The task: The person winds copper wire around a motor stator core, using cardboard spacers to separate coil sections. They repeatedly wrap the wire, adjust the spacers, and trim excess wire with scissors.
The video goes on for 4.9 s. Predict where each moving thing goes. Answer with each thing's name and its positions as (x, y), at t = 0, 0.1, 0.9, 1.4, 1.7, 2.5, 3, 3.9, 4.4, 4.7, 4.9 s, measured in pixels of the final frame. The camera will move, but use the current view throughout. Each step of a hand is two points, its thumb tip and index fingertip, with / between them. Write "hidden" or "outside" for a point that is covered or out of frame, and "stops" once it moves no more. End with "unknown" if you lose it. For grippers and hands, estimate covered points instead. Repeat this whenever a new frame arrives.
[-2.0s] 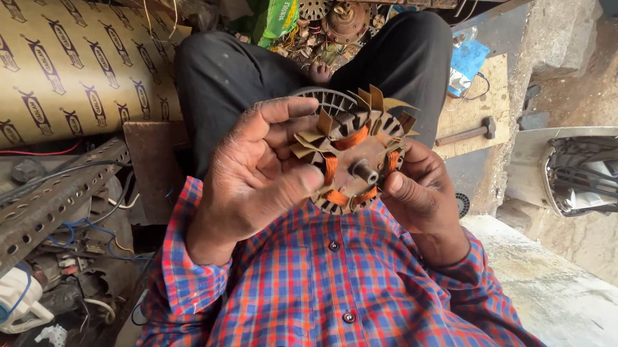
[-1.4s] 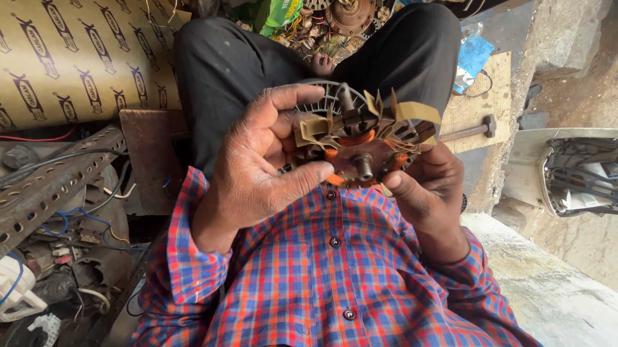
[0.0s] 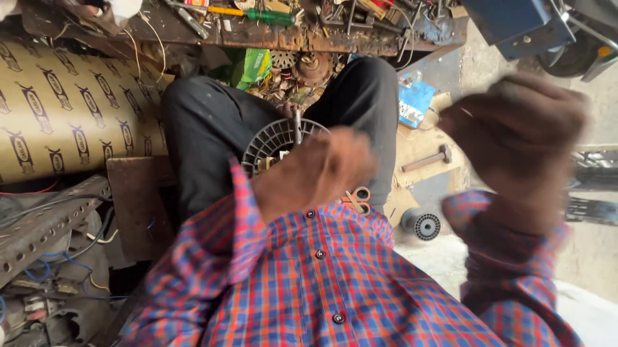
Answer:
motor stator with copper coils and cardboard spacers: (275, 160) (275, 160) (275, 160) (275, 160) (275, 160) (275, 160) (275, 160) (275, 160) (303, 159) (305, 160) (306, 163)
left hand: (331, 169)/(331, 162) (323, 177)/(320, 172) (317, 180)/(335, 170) (280, 173)/(290, 166) (323, 82)/(328, 73) (332, 179)/(341, 168) (317, 193)/(331, 181) (319, 206)/(331, 177) (295, 174)/(275, 127) (298, 170)/(287, 125) (296, 169)/(289, 124)
right hand: (433, 119)/(443, 110) (460, 138)/(474, 125) outside outside (359, 157)/(343, 138) (453, 154)/(457, 126) outside outside (367, 171)/(366, 132) (354, 202)/(351, 194) (359, 187)/(354, 184)

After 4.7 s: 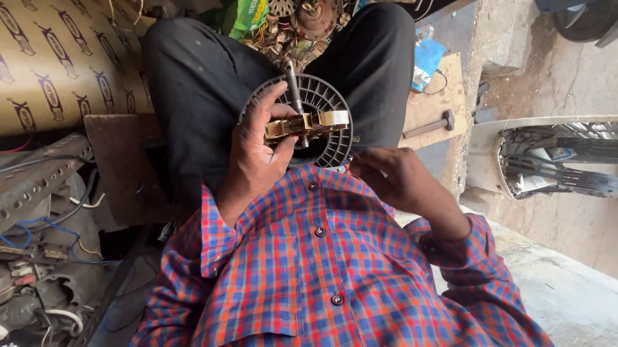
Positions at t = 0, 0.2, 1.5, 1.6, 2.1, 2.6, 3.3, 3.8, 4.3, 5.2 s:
motor stator with copper coils and cardboard spacers: (303, 125) (305, 128) (272, 125) (271, 128) (297, 128) (300, 126) (303, 124) (303, 124) (303, 124) (321, 117)
left hand: (296, 136)/(284, 84) (294, 135)/(286, 82) (279, 137)/(259, 88) (281, 136)/(260, 87) (314, 116)/(319, 104) (371, 114)/(371, 105) (310, 127)/(304, 125) (290, 42)/(287, 36) (313, 207)/(316, 194) (307, 126)/(307, 68)
right hand: (356, 172)/(353, 164) (362, 156)/(358, 153) (322, 102)/(319, 87) (316, 111)/(314, 95) (328, 111)/(327, 94) (428, 69)/(436, 50) (524, 141)/(537, 129) outside unknown

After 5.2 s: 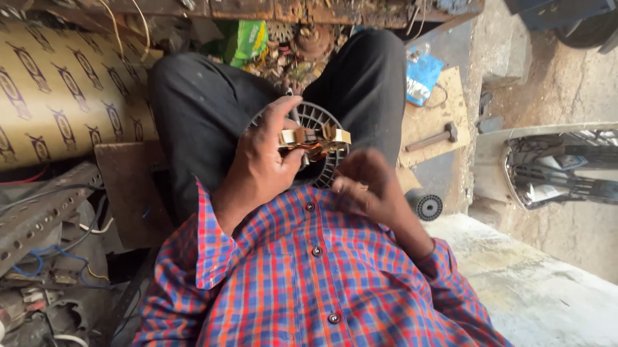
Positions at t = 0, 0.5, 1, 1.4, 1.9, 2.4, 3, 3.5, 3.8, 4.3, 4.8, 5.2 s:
motor stator with copper coils and cardboard spacers: (311, 141) (308, 150) (313, 148) (293, 146) (276, 143) (282, 137) (299, 139) (298, 140) (296, 145) (301, 141) (297, 147) (298, 146)
left hand: (298, 149)/(294, 98) (302, 165)/(314, 132) (312, 156)/(313, 147) (296, 153)/(295, 132) (261, 140)/(259, 135) (275, 134)/(272, 132) (285, 141)/(283, 130) (290, 157)/(293, 137) (288, 161)/(288, 145) (270, 140)/(269, 127) (283, 105)/(279, 88) (304, 176)/(296, 170)
right hand: (334, 183)/(340, 163) (331, 205)/(326, 187) (324, 167)/(331, 156) (313, 160)/(315, 151) (304, 172)/(297, 146) (297, 159)/(297, 138) (309, 188)/(313, 169) (309, 195)/(313, 189) (328, 186)/(327, 178) (349, 158)/(348, 152) (328, 67)/(332, 65) (317, 114)/(317, 102)

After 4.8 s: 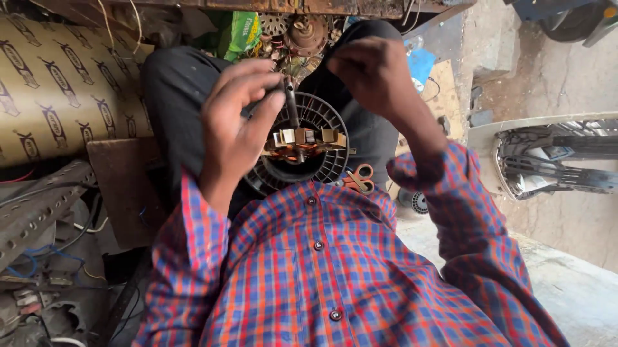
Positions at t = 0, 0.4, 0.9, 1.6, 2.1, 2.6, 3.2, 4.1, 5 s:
left hand: (285, 101)/(281, 84) (308, 174)/(299, 167) (322, 111)/(314, 100) (325, 117)/(318, 106) (324, 113)/(312, 102) (300, 133)/(288, 132) (295, 137)/(286, 137) (319, 126)/(314, 115) (294, 153)/(288, 151)
right hand: (330, 62)/(334, 59) (320, 110)/(320, 97) (352, 149)/(346, 139) (350, 171)/(339, 166) (353, 115)/(349, 110) (336, 92)/(336, 92) (331, 93)/(330, 90) (351, 186)/(342, 182) (324, 103)/(317, 97)

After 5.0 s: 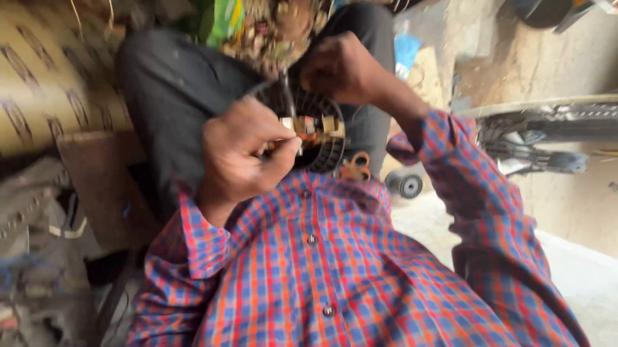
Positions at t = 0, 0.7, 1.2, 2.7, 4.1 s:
left hand: (287, 144)/(282, 141) (290, 111)/(276, 111) (283, 156)/(278, 155) (309, 105)/(299, 99) (255, 124)/(258, 114)
right hand: (316, 90)/(309, 84) (331, 80)/(327, 78) (306, 102)/(302, 96) (336, 92)/(334, 92) (343, 125)/(339, 111)

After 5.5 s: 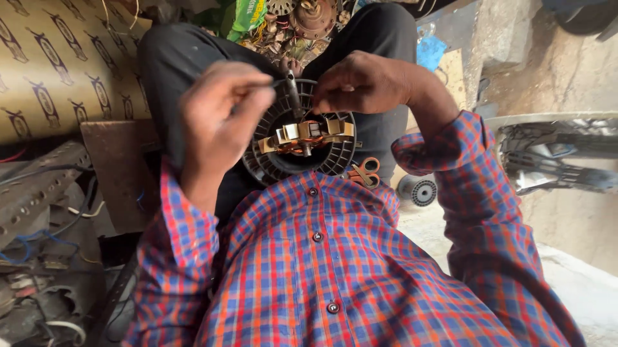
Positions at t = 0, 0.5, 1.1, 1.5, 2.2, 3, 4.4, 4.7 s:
left hand: (271, 94)/(266, 83) (316, 112)/(310, 105) (327, 110)/(321, 99) (306, 106)/(290, 102) (333, 106)/(315, 92) (316, 128)/(310, 121) (291, 155)/(288, 152) (325, 97)/(315, 83)
right hand: (331, 105)/(321, 105) (345, 200)/(330, 188) (353, 170)/(344, 168) (347, 79)/(344, 76) (358, 120)/(350, 116) (335, 175)/(325, 165) (321, 103)/(316, 97) (355, 141)/(346, 137)

